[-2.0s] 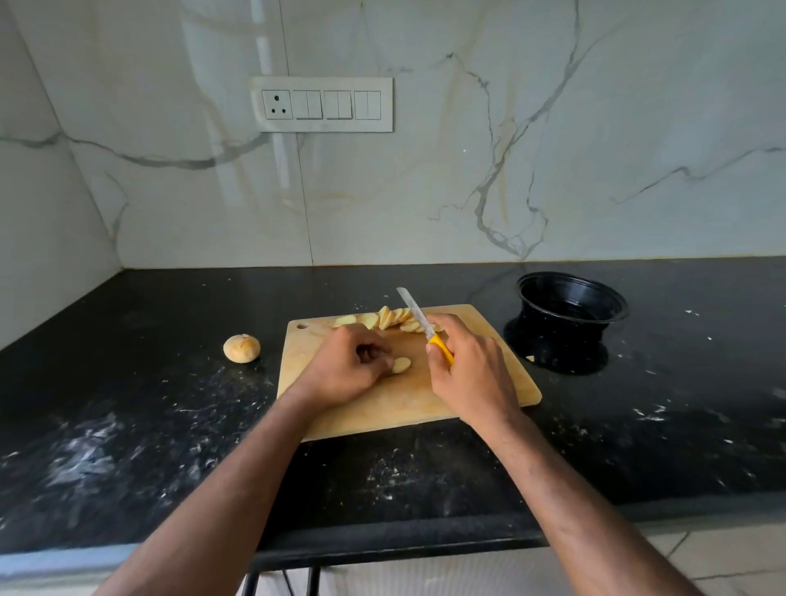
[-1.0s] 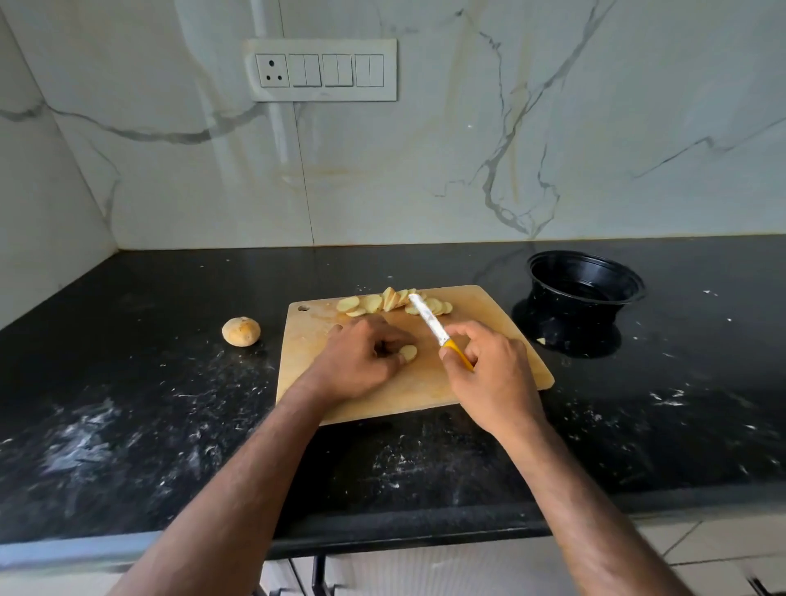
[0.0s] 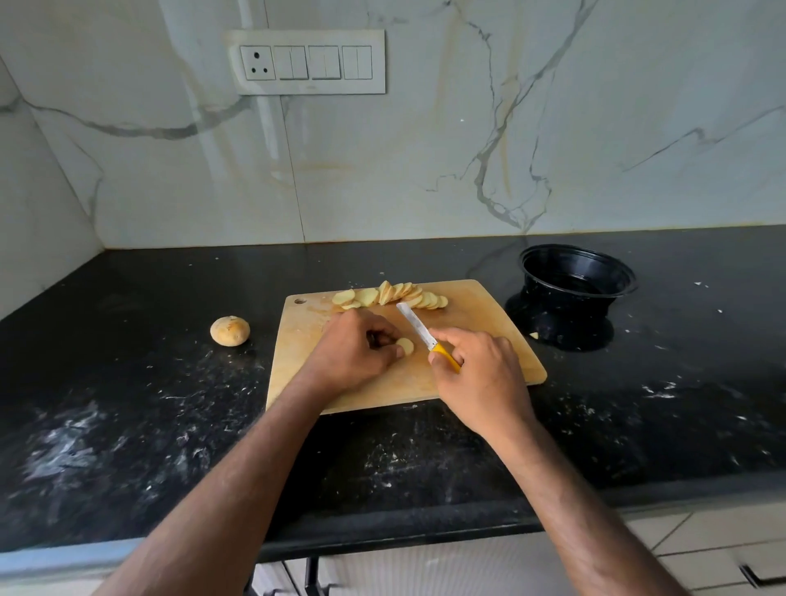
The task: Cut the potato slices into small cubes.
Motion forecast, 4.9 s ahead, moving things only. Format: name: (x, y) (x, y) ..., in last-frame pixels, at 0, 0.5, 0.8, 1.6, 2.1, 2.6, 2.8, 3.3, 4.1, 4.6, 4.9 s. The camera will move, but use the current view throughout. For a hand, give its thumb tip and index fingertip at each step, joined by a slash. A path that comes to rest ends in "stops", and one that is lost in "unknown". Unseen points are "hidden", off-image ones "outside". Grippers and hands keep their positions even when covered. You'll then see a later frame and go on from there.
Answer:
yellow-handled knife: (431, 342) (423, 350) (420, 349) (440, 377) (426, 358) (412, 347) (418, 361) (443, 366) (405, 345) (443, 390) (445, 341)
right hand: (433, 347)/(428, 323) (422, 360)/(419, 332) (421, 357)/(416, 332) (444, 400)/(438, 374) (422, 368)/(420, 339) (415, 369)/(406, 346) (425, 382)/(415, 361) (443, 378)/(440, 349) (407, 370)/(402, 343) (448, 396)/(436, 372) (446, 349)/(442, 326)

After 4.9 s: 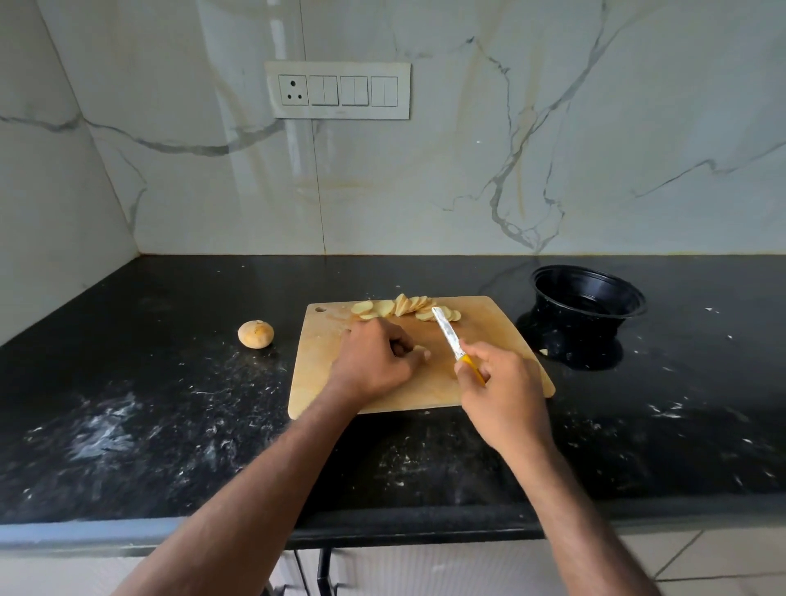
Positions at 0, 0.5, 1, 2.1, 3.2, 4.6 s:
yellow-handled knife: (458, 351) (460, 353) (454, 365) (438, 361) (462, 375) (453, 379)
left hand: (427, 350)/(413, 352) (431, 349)/(412, 359) (427, 358)/(423, 360) (422, 351)/(424, 350) (427, 354)/(421, 348) (412, 354)/(418, 345)
right hand: (458, 360)/(456, 337) (459, 364)/(456, 338) (450, 374)/(451, 349) (437, 369)/(435, 342) (462, 394)/(458, 366) (450, 396)/(446, 368)

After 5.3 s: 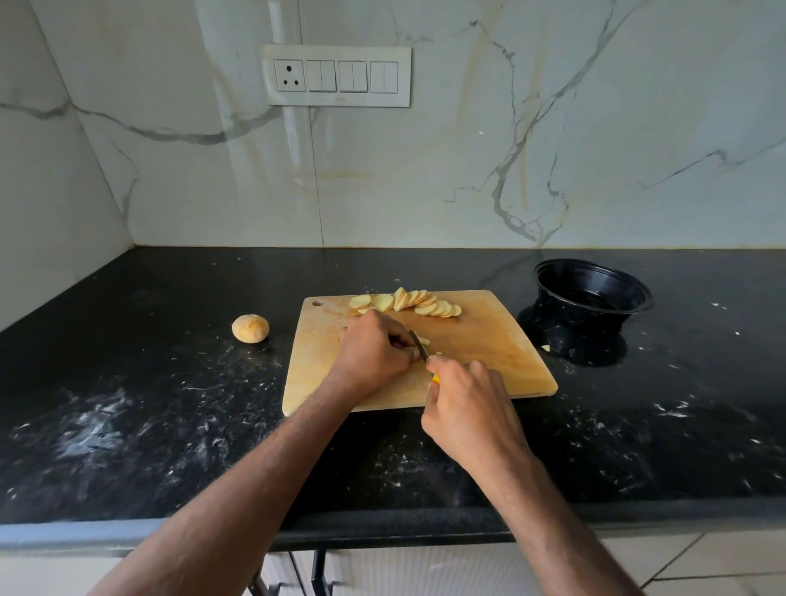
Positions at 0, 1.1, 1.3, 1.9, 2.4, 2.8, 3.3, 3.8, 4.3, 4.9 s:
yellow-handled knife: (425, 356) (413, 363) (434, 360) (498, 356) (480, 311) (474, 324) (466, 327) (466, 334) stops
small round potato slice: (420, 345) (420, 343) (432, 342) (499, 334) hidden hidden hidden (500, 330) stops
oval potato slice: (360, 301) (360, 301) (360, 301) (360, 301) (360, 301) (360, 301) (361, 302) (363, 312) (395, 329) (440, 354)
left hand: (413, 350)/(417, 349) (390, 323)/(396, 333) (395, 326)/(399, 335) (404, 334)/(407, 341) (406, 337)/(409, 342) (359, 289)/(371, 281) (362, 297)/(361, 293) (362, 302)/(361, 293) (420, 334)/(439, 323) (448, 364)/(444, 347)
right hand: (429, 383)/(422, 364) (413, 378)/(410, 350) (436, 376)/(434, 349) (499, 372)/(496, 346) (479, 324)/(477, 300) (471, 333)/(470, 312) (463, 339)/(464, 318) stops

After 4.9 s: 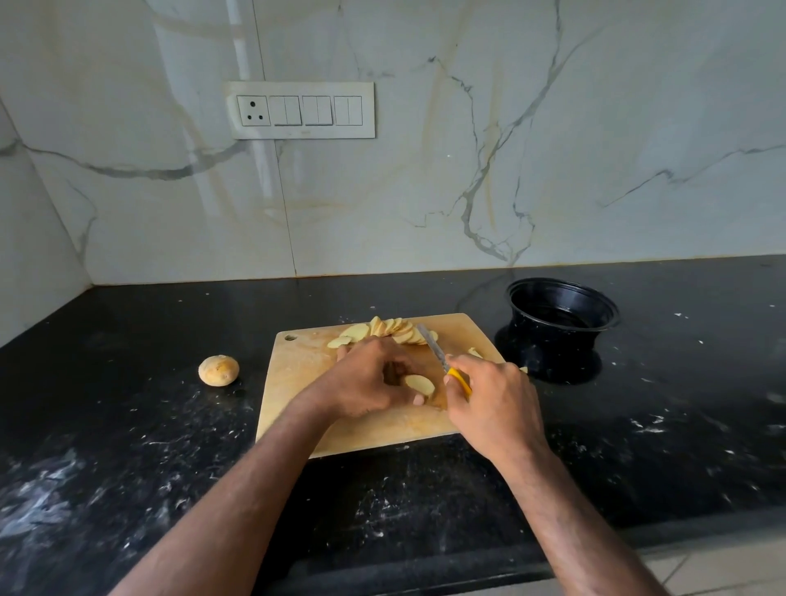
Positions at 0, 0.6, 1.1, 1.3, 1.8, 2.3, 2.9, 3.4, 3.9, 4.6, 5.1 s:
yellow-handled knife: (446, 365) (442, 369) (429, 383) (428, 383) (421, 378) (438, 406) (428, 391) (420, 383) (422, 394) (431, 394) (425, 399)
oval potato slice: (419, 385) (414, 375) (412, 373) stops
left hand: (427, 396)/(422, 377) (426, 378)/(409, 361) (421, 375)/(407, 358) (420, 374)/(405, 359) (421, 374)/(407, 359) (419, 376)/(406, 355) (411, 383)/(401, 374) (413, 379)/(401, 370) (414, 380)/(407, 364) (413, 386)/(399, 374) (411, 383)/(403, 368)
right hand: (442, 372)/(445, 350) (440, 377)/(441, 354) (424, 393)/(424, 366) (425, 393)/(422, 369) (420, 398)/(414, 373) (440, 424)/(431, 404) (419, 403)/(420, 378) (421, 398)/(414, 383) (424, 411)/(415, 392) (427, 403)/(425, 381) (419, 409)/(418, 383)

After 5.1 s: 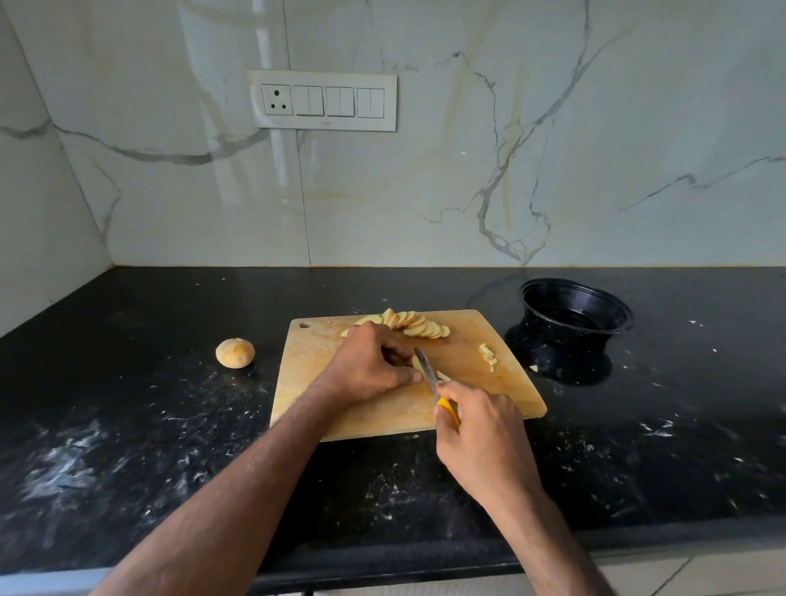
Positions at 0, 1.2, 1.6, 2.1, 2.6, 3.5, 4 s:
yellow-handled knife: (436, 391) (430, 376) (432, 378) (426, 366) (438, 393) (429, 377) (428, 374)
left hand: (422, 375)/(415, 360) (419, 368)/(412, 365) (420, 363)/(421, 346) (420, 363)/(418, 351) (420, 360)/(419, 342) (413, 365)/(416, 361) (414, 362)/(415, 364)
right hand: (430, 400)/(430, 375) (421, 393)/(425, 358) (427, 392)/(431, 355) (424, 387)/(421, 359) (438, 413)/(433, 381) (428, 387)/(426, 356) (427, 387)/(425, 357)

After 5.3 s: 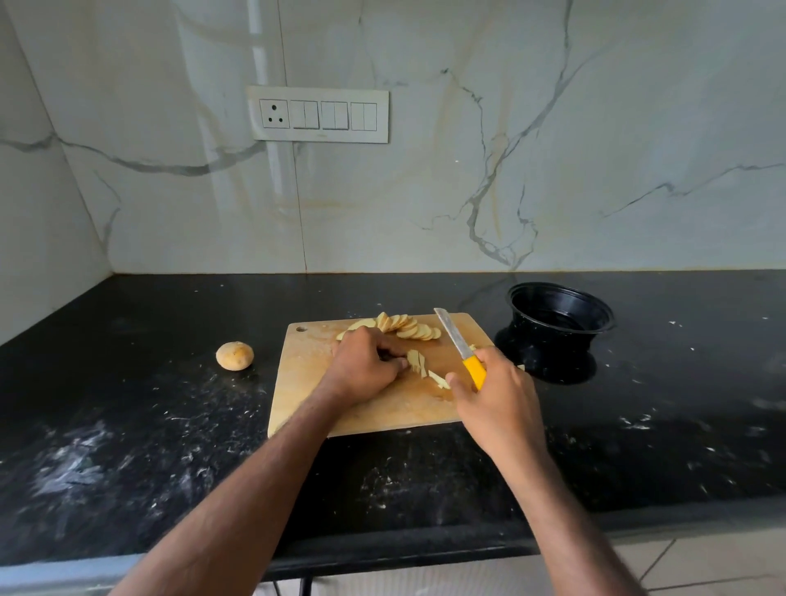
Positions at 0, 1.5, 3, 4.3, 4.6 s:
yellow-handled knife: (467, 354) (426, 337) (450, 334) (451, 379) (455, 378)
left hand: (407, 360)/(409, 353) (409, 361)/(415, 351) (436, 361)/(410, 355) (417, 373)/(412, 353) (427, 374)/(423, 367)
right hand: (454, 368)/(469, 358) (428, 357)/(436, 360) (447, 341)/(458, 366) (453, 390)/(454, 394) (456, 388)/(459, 397)

